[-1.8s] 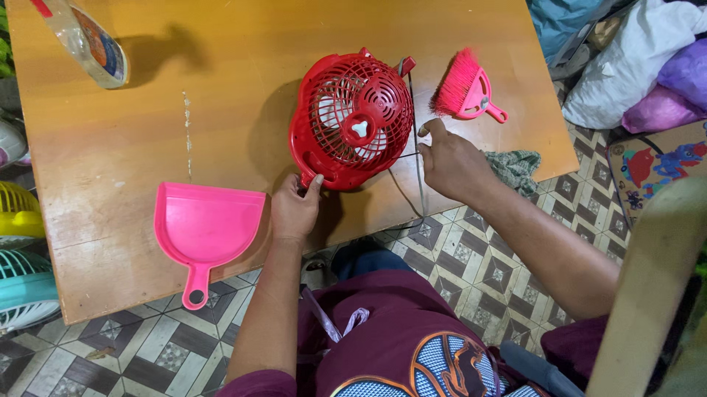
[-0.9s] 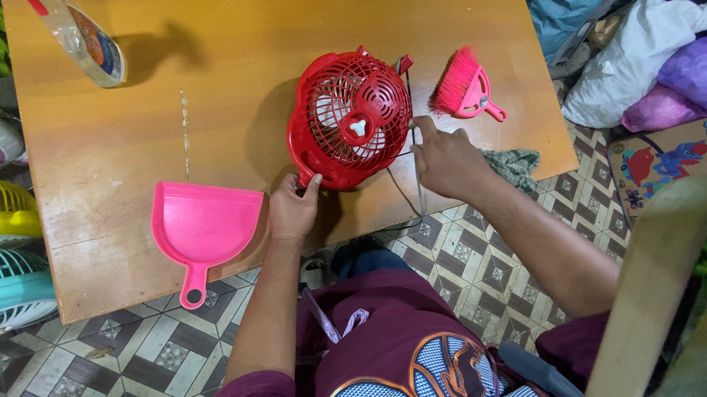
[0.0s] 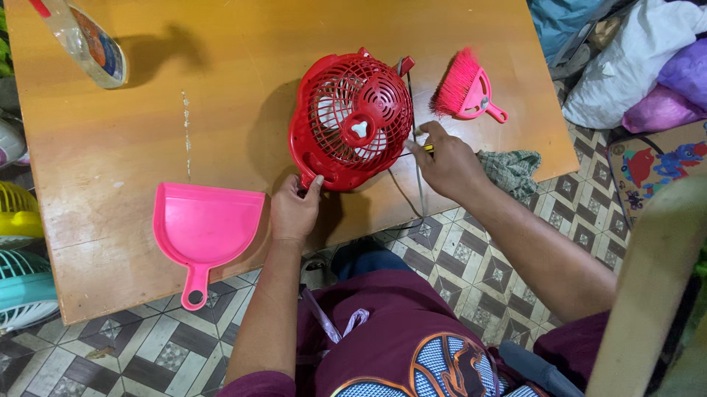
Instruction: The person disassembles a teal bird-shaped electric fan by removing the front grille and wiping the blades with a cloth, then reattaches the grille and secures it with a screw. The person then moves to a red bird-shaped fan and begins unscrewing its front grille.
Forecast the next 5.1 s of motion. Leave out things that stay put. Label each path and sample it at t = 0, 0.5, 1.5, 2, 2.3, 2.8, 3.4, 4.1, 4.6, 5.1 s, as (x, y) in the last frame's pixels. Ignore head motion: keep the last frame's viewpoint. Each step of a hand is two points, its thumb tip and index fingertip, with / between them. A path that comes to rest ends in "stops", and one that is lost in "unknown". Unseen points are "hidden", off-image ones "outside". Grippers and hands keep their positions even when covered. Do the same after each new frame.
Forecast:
yellow and black screwdriver: (424, 149) (416, 152) (412, 155) (412, 189) (409, 191) (400, 190) (397, 185) (410, 200) (406, 204) (406, 204)
left hand: (321, 177)/(311, 183) (321, 177)/(310, 186) (319, 178)/(309, 184) (325, 183)/(321, 190) (327, 189)/(327, 198) (320, 191)/(327, 200) (320, 193)/(324, 202) (311, 187)/(321, 189) (305, 191)/(318, 188) (303, 167)/(293, 166)
right hand: (412, 145)/(423, 129) (418, 144)/(426, 128) (415, 149)/(419, 126) (411, 185)/(413, 186) (402, 190)/(411, 186) (392, 192)/(410, 193) (389, 188)/(407, 187) (410, 207)/(414, 202) (405, 209)/(408, 200) (404, 209)/(406, 200)

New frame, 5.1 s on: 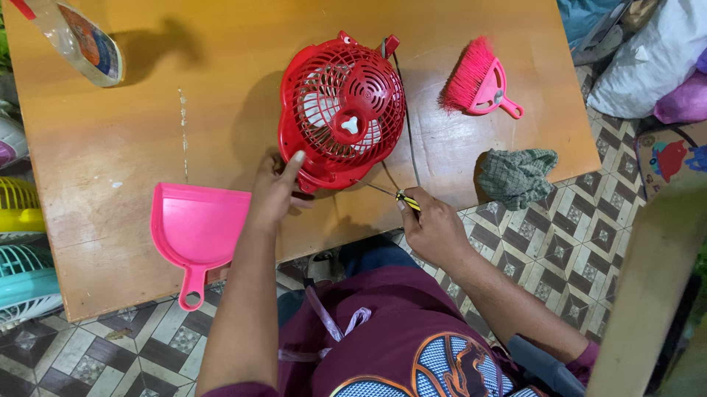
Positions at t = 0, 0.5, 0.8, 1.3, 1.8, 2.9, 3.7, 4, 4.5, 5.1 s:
red bird-shaped electric fan: (341, 112) (333, 108) (336, 109) (324, 107) (327, 105) (322, 100) (312, 114) stops
yellow and black screwdriver: (404, 198) (403, 203) (397, 203) (387, 197) (374, 178) (384, 167) (380, 153) hidden hidden hidden
left hand: (299, 159)/(291, 157) (299, 168)/(290, 150) (302, 167)/(292, 150) (299, 165)/(292, 154) (302, 163)/(288, 154) (303, 161)/(292, 161) (307, 169)/(276, 178) (376, 175)/(385, 141) (384, 167)/(380, 161) (377, 160)/(384, 149)
right hand: (402, 205)/(405, 194) (401, 210)/(405, 200) (395, 211)/(398, 200) (385, 205)/(391, 195) (377, 181)/(391, 183) (371, 175)/(390, 169) (360, 158)/(390, 151) (378, 169)/(384, 148) (350, 203)/(347, 200) (386, 173)/(380, 175)

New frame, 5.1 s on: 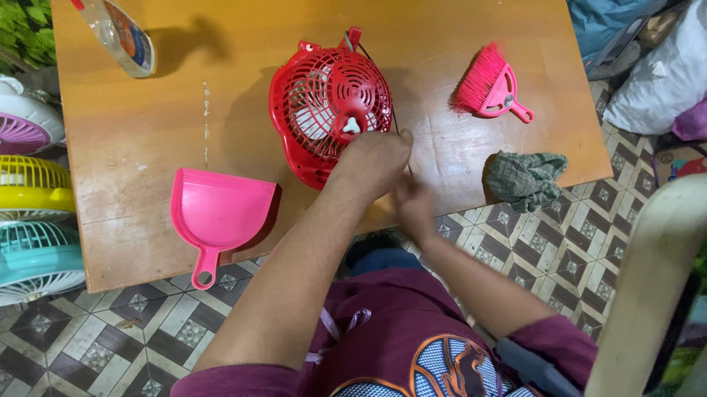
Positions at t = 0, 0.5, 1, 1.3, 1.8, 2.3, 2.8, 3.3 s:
left hand: (389, 160)/(395, 150) (391, 161)/(390, 146) (390, 166)/(387, 147) (388, 167)/(383, 158) (370, 166)/(369, 158) (379, 163)/(377, 155) (376, 155)/(372, 147) (379, 155)/(368, 142)
right hand: (397, 173)/(391, 175) (419, 166)/(429, 128) (418, 168)/(426, 136) (419, 167)/(427, 136) (420, 171)/(425, 140) (425, 175)/(422, 145) (420, 169)/(418, 142) (444, 69)/(445, 72)

